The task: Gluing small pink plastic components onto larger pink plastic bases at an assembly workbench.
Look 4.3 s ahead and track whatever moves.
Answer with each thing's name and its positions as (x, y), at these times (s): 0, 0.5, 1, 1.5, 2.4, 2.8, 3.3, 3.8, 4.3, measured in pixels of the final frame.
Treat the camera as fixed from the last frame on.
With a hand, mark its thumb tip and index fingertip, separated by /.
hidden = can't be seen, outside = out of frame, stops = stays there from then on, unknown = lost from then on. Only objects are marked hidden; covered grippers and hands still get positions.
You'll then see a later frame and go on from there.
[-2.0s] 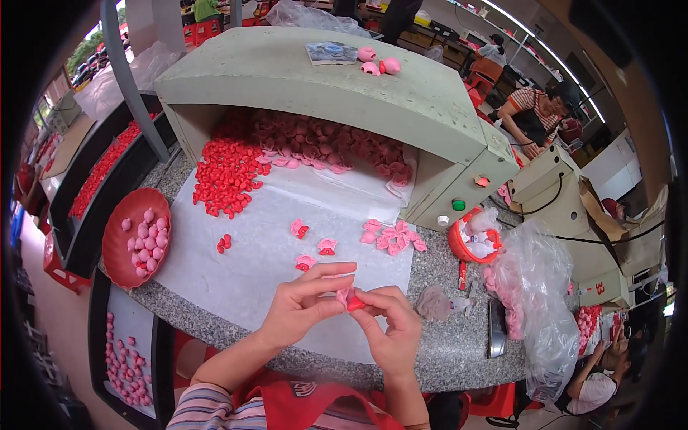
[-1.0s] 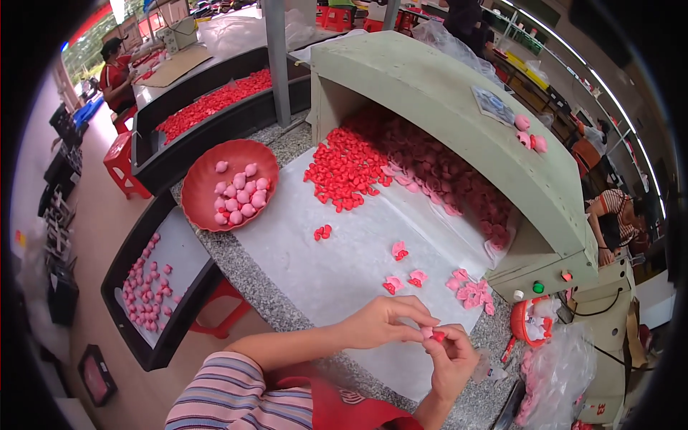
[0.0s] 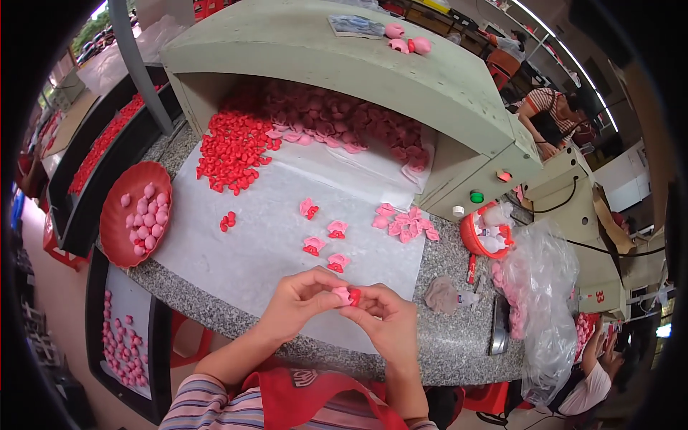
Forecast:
pink plastic base: (341, 295) (343, 299) (338, 291) (318, 291) hidden hidden hidden (293, 233) (293, 233)
small red plastic piece: (354, 296) (355, 305) (351, 297) (329, 297) hidden hidden hidden (301, 234) (301, 234)
pink plastic base: hidden hidden hidden hidden hidden (378, 163) (272, 250) (324, 285) (323, 296)
small red plastic piece: (231, 218) (231, 218) (231, 218) (231, 218) (231, 218) (231, 218) (276, 246) (356, 291) (331, 299)
left hand: (339, 298)/(344, 287) (341, 303)/(347, 291) (339, 296)/(342, 287) (318, 296)/(318, 284) (367, 144)/(367, 141) (383, 178)/(380, 157) (259, 253)/(274, 229) (315, 290)/(327, 264) (313, 283)/(333, 282)
right hand: (344, 311)/(351, 290) (340, 310)/(358, 298) (333, 299)/(351, 293) (317, 293)/(331, 293) (319, 303)/(323, 289) (249, 245)/(242, 227) (311, 227)/(304, 223) (356, 300)/(357, 275) (337, 307)/(339, 289)

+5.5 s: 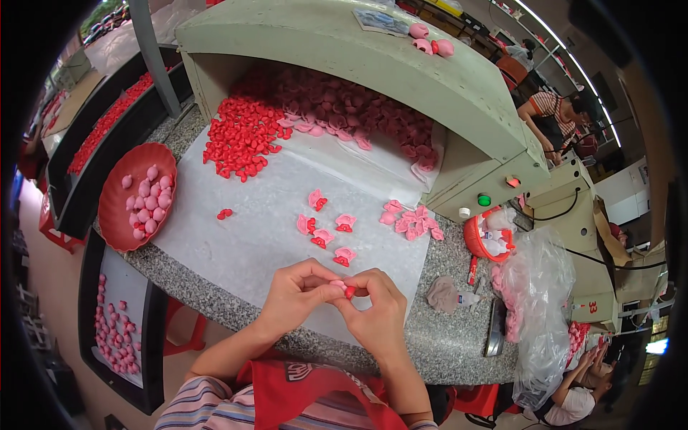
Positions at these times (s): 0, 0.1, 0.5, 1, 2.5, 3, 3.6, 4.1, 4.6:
pink plastic base: (338, 286) (336, 286) (339, 275) (361, 222) stops
small red plastic piece: (349, 291) (347, 292) (349, 283) (359, 230) stops
pink plastic base: hidden hidden hidden hidden (337, 280) (346, 279) (336, 294) (332, 305) (330, 288)
small red plastic piece: (225, 214) (225, 214) (225, 214) (225, 214) (348, 283) (357, 282) (349, 300) (343, 309) (342, 293)
left hand: (337, 288)/(338, 280) (335, 289)/(335, 281) (339, 274)/(339, 265) (369, 150)/(367, 147) (332, 285)/(336, 275) (335, 289)/(343, 282) (334, 299)/(339, 285) (332, 309)/(333, 299) (334, 293)/(332, 283)
right hand: (336, 291)/(351, 284) (332, 291)/(348, 286) (335, 280)/(352, 280) (362, 243)/(363, 230) (340, 296)/(349, 263) (348, 296)/(360, 269) (332, 307)/(349, 291) (332, 306)/(346, 304) (332, 293)/(347, 286)

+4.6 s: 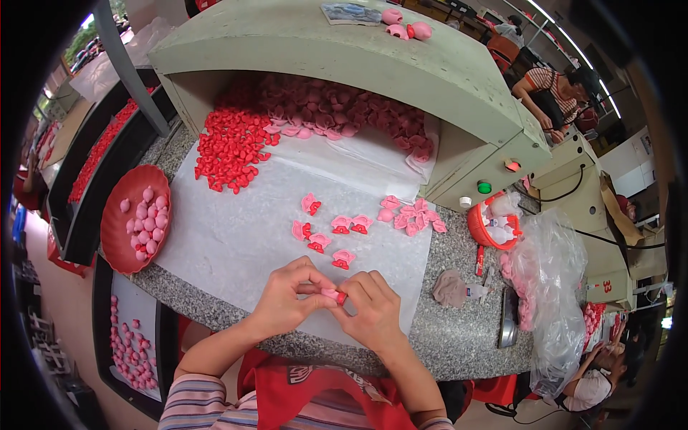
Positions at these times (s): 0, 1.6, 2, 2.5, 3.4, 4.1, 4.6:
pink plastic base: (329, 293) hidden (364, 248) stops
small red plastic piece: (341, 298) hidden (357, 254) stops
pink plastic base: hidden (253, 253) (320, 277) (335, 288) (342, 288) stops
small red plastic piece: hidden (277, 193) (337, 282) (347, 296) (353, 294) stops
left hand: (333, 298)/(330, 288) (238, 256)/(256, 230) (321, 287)/(320, 262) (337, 298)/(336, 276) (345, 296)/(340, 285) (341, 292)/(333, 284) (348, 294)/(340, 285)
right hand: (332, 298)/(345, 290) (283, 200)/(285, 190) (333, 293)/(341, 268) (345, 311)/(346, 281) (336, 299)/(352, 288) (337, 293)/(354, 292) (344, 296)/(359, 292)

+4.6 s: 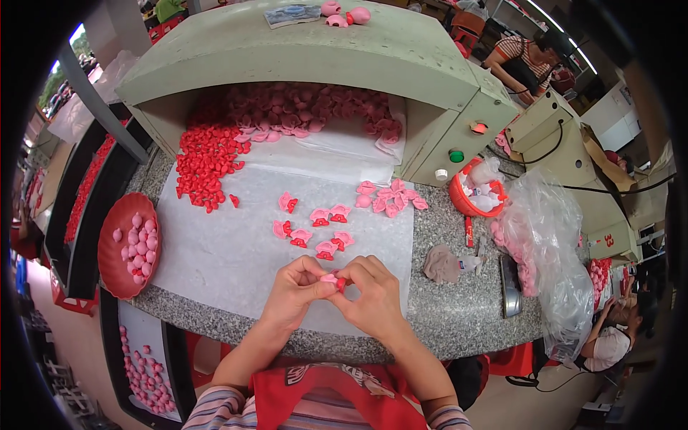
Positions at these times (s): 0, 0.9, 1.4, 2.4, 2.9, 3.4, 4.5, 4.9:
pink plastic base: (328, 278) (395, 281) (415, 297) (380, 292) (359, 288) (372, 287) (354, 287) (355, 288)
small red plastic piece: (341, 284) (404, 281) (427, 298) (389, 301) (366, 302) (367, 299) (349, 298) (349, 300)
small glue bottle: (469, 262) (469, 262) (469, 262) (469, 262) (469, 262) (469, 266) (387, 349) (385, 348)
left hand: (333, 285)/(324, 277) outside outside (370, 295)/(379, 274) (358, 290)/(367, 272) (350, 285)/(371, 269) (328, 285)/(349, 272) (329, 287)/(350, 272)
right hand: (330, 287)/(344, 282) (390, 290)/(401, 278) (415, 297)/(421, 287) (362, 300)/(377, 296) (367, 302)/(375, 292) (457, 271)/(474, 264) (376, 351)/(391, 326) (376, 350)/(388, 326)

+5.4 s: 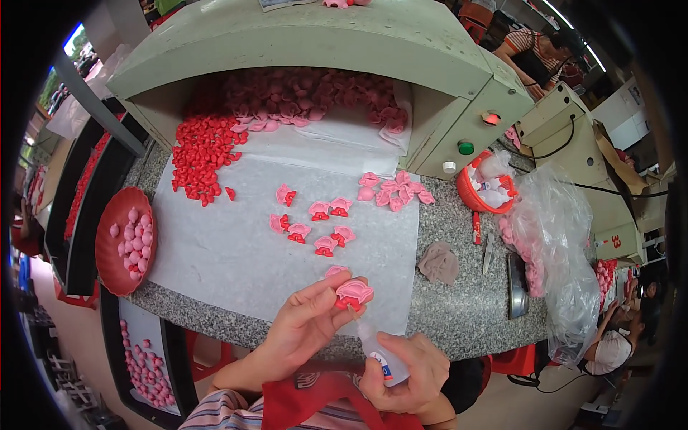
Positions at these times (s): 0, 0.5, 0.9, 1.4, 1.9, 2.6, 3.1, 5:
small glue bottle: (384, 358) (385, 357) (386, 359) (389, 362) (385, 360) (385, 359) (384, 358) (404, 357)
right hand: (376, 356)/(387, 334) (378, 355)/(387, 334) (381, 356)/(388, 337) (378, 358)/(390, 336) (377, 358)/(385, 338) (377, 358)/(384, 338) (378, 357)/(385, 338) (385, 353)/(402, 331)

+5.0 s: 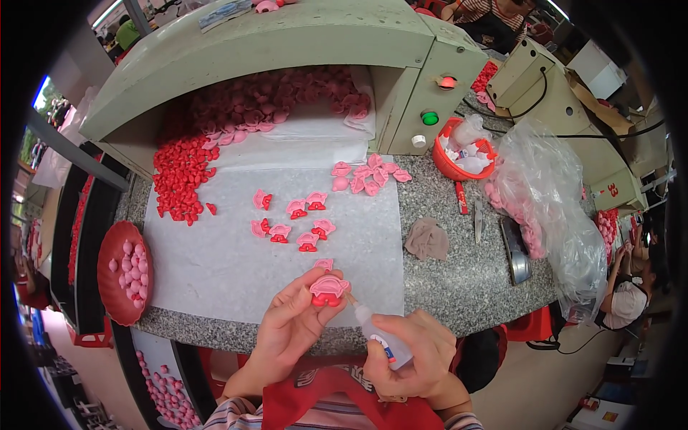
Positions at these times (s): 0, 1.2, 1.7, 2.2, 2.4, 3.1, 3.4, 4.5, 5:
small glue bottle: (385, 341) (387, 341) (386, 340) (383, 341) (383, 342) (376, 350) (376, 351) (369, 358) (369, 358)
right hand: (372, 339)/(382, 315) (376, 339)/(387, 315) (377, 339)/(387, 313) (374, 341)/(384, 315) (373, 341)/(382, 315) (366, 346)/(371, 325) (366, 348)/(372, 325) (361, 355)/(361, 333) (361, 355)/(362, 334)

